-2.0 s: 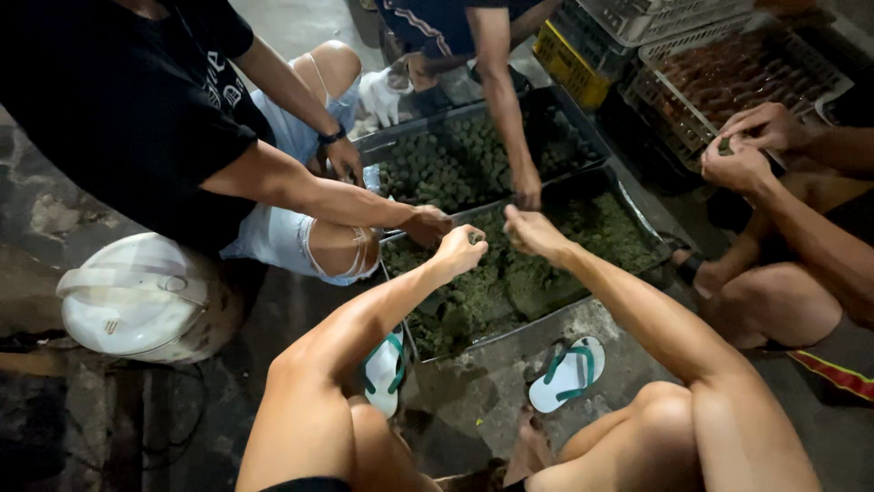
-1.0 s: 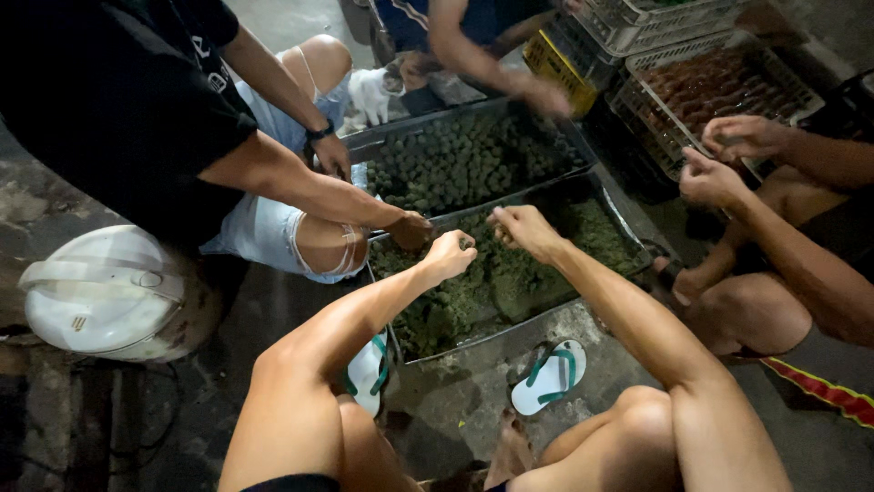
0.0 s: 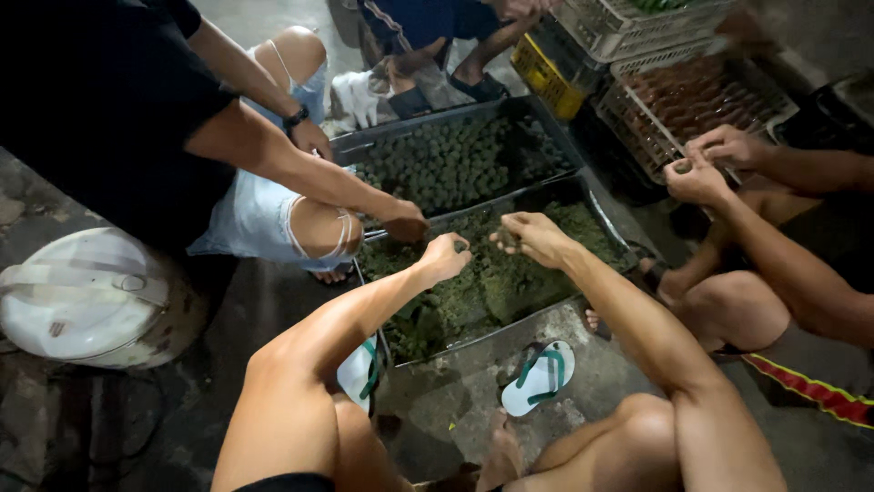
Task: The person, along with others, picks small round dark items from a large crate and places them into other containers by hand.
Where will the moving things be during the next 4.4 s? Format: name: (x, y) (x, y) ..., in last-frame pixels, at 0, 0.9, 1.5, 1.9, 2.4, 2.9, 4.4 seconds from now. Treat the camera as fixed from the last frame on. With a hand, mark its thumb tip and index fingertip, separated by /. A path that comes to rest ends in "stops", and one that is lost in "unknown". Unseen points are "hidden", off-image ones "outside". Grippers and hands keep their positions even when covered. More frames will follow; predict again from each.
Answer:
soft lump of green paste: (507, 236) (494, 224) (496, 234) (501, 233) (507, 232) (508, 249) (506, 238)
left hand: (469, 255)/(465, 245) (474, 259)/(470, 252) (467, 263)/(464, 258) (472, 266)/(470, 260) stops
right hand: (509, 212)/(499, 221) (493, 197)/(486, 209) (496, 205)/(489, 220) (513, 192)/(503, 212) (506, 209)/(495, 231) (501, 216)/(492, 244) (503, 215)/(488, 237)

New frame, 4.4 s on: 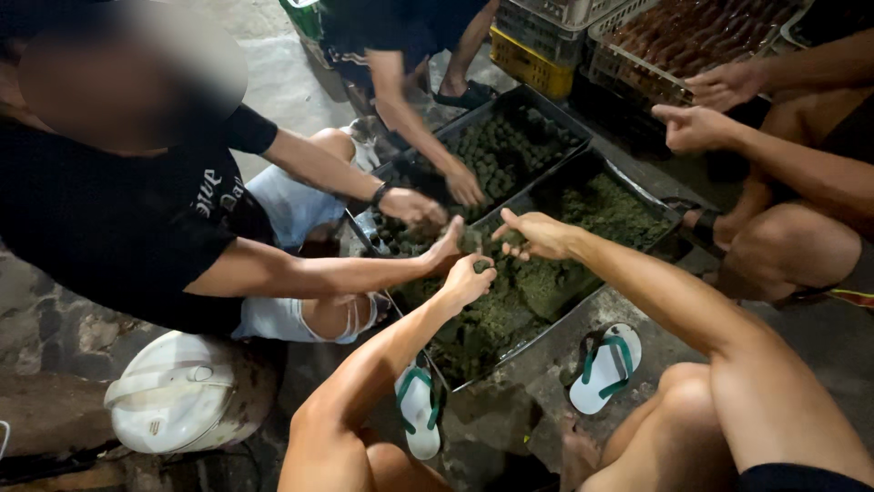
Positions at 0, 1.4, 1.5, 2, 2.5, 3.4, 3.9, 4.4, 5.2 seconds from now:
left hand: (495, 271)/(493, 265) (492, 273)/(488, 265) (487, 273)/(484, 266) (482, 274)/(478, 267) (485, 275)/(481, 268) (489, 276)/(485, 269) (485, 278)/(482, 271) (487, 278)/(484, 279) (501, 288)/(494, 286)
right hand: (502, 216)/(496, 240) (509, 224)/(509, 235) (507, 223)/(508, 231) (502, 236)/(506, 244) (508, 231)/(519, 241) (514, 255)/(526, 264) (530, 245)/(531, 246) (522, 306)/(522, 302) (389, 248)/(381, 212)

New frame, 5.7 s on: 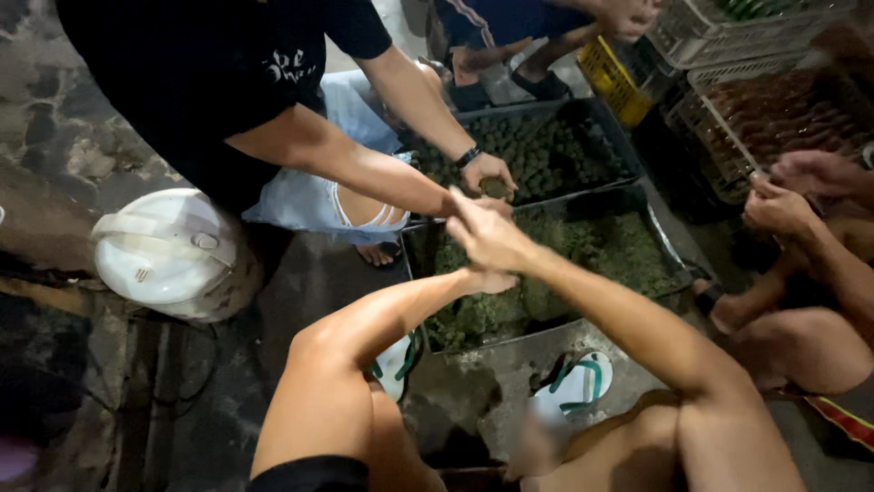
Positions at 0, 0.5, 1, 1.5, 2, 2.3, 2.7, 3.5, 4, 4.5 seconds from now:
small dark green paste ball: hidden hidden hidden (513, 257) (517, 243) (528, 241) (522, 239) (513, 248) (503, 250) hidden
left hand: (523, 278)/(521, 260) (516, 283)/(508, 273) (522, 281)/(506, 280) (529, 274)/(519, 261) (529, 262)/(523, 246) (527, 244)/(532, 239) (531, 240)/(529, 238) (526, 247)/(517, 261) (523, 253)/(513, 258) (529, 267)/(503, 273)
right hand: (453, 212)/(456, 173) (462, 188)/(462, 148) (542, 186)/(541, 170) (524, 255)/(520, 259) (532, 247)/(531, 240) (535, 240)/(536, 234) (536, 266)/(531, 240) (521, 262)/(514, 250) (530, 241)/(534, 200) (491, 171)/(485, 133)

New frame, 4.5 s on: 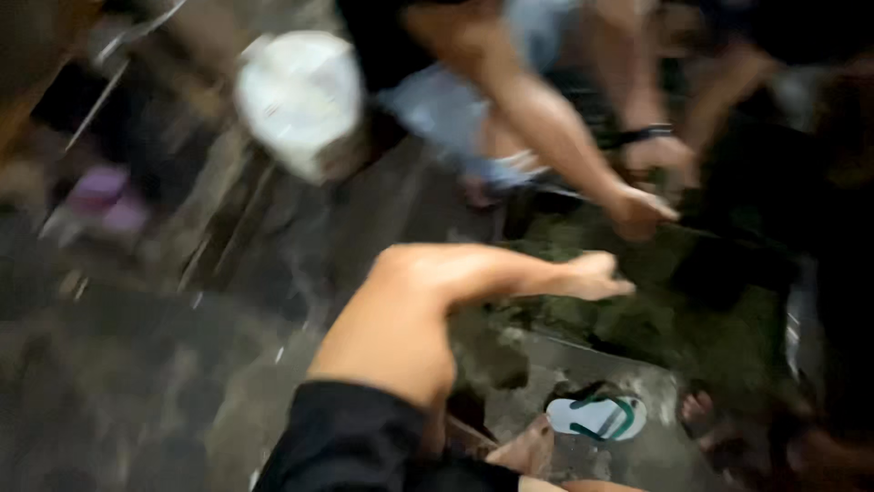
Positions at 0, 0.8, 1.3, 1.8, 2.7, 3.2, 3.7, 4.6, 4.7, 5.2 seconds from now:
soft lump of green paste: hidden hidden hidden (761, 281) hidden hidden hidden (752, 280) (758, 287) (734, 271)
left hand: (631, 289)/(598, 283) (602, 268)/(585, 257) (623, 308)/(595, 297) (690, 252)/(689, 253) (668, 242)/(673, 250) (674, 251)/(681, 261) (676, 274)/(677, 281) (673, 296)/(666, 301) (675, 298)/(666, 301) (684, 301)/(671, 295)
right hand: (672, 172)/(687, 128) (649, 188)/(651, 153) (776, 342)/(768, 325) (738, 284)/(736, 256) (682, 269)/(695, 244) (690, 267)/(684, 253) (722, 254)/(713, 251) (788, 248)/(752, 260) (813, 244)/(772, 281) (767, 244)/(729, 245)

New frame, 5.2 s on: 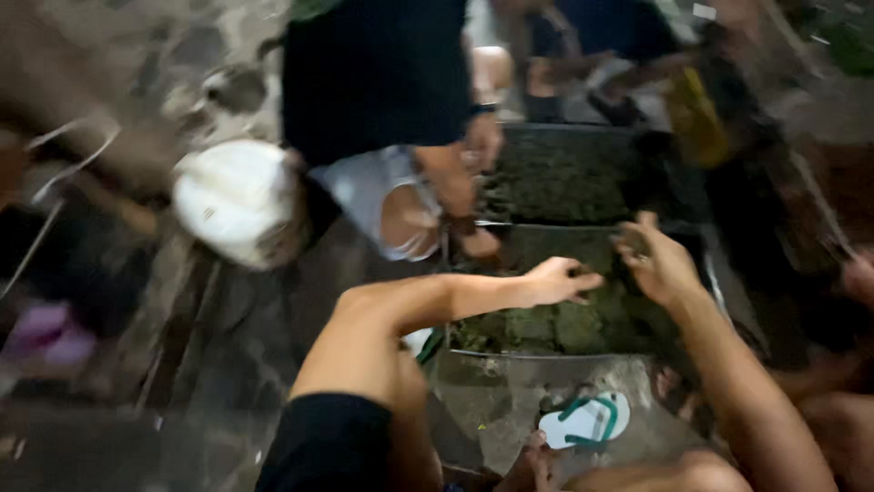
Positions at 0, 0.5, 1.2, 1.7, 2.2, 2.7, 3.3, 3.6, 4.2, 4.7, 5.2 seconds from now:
soft lump of green paste: (634, 246) (638, 250) (643, 256) (642, 257) (642, 259) (641, 260) (647, 252) (659, 260) hidden hidden hidden
right hand: (652, 218)/(625, 225) (667, 202)/(662, 246) (638, 229)/(633, 227) (636, 233)/(636, 243) (664, 215)/(659, 256) (637, 234)/(630, 235) (658, 224)/(641, 229) (659, 225)/(646, 229) (644, 223)/(642, 236) (661, 226)/(646, 248) (631, 239)/(621, 263)

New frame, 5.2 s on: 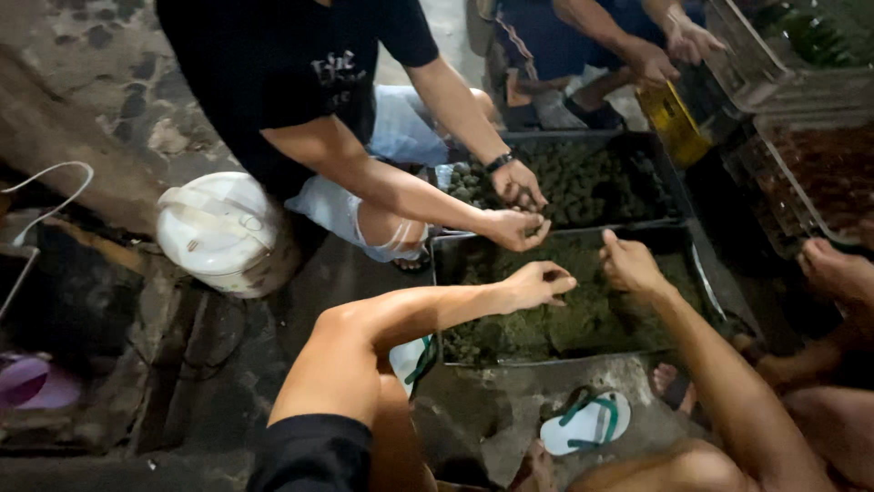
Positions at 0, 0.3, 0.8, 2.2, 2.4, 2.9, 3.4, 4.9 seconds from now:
soft lump of green paste: hidden (592, 274) hidden (574, 262) (576, 262) (580, 264) (604, 259) hidden
left hand: (572, 281)/(572, 282) (571, 284)/(568, 283) (573, 288)/(569, 288) (553, 250)/(553, 258) (554, 251)/(551, 261) (559, 258)/(554, 265) (565, 258)/(557, 266) (564, 270)/(559, 277)
right hand: (606, 236)/(599, 260) (584, 254)/(583, 270) (612, 229)/(608, 256) (554, 277)/(555, 254) (557, 271)/(559, 252) (568, 267)/(561, 259) (599, 248)/(594, 245) (616, 228)/(616, 262)

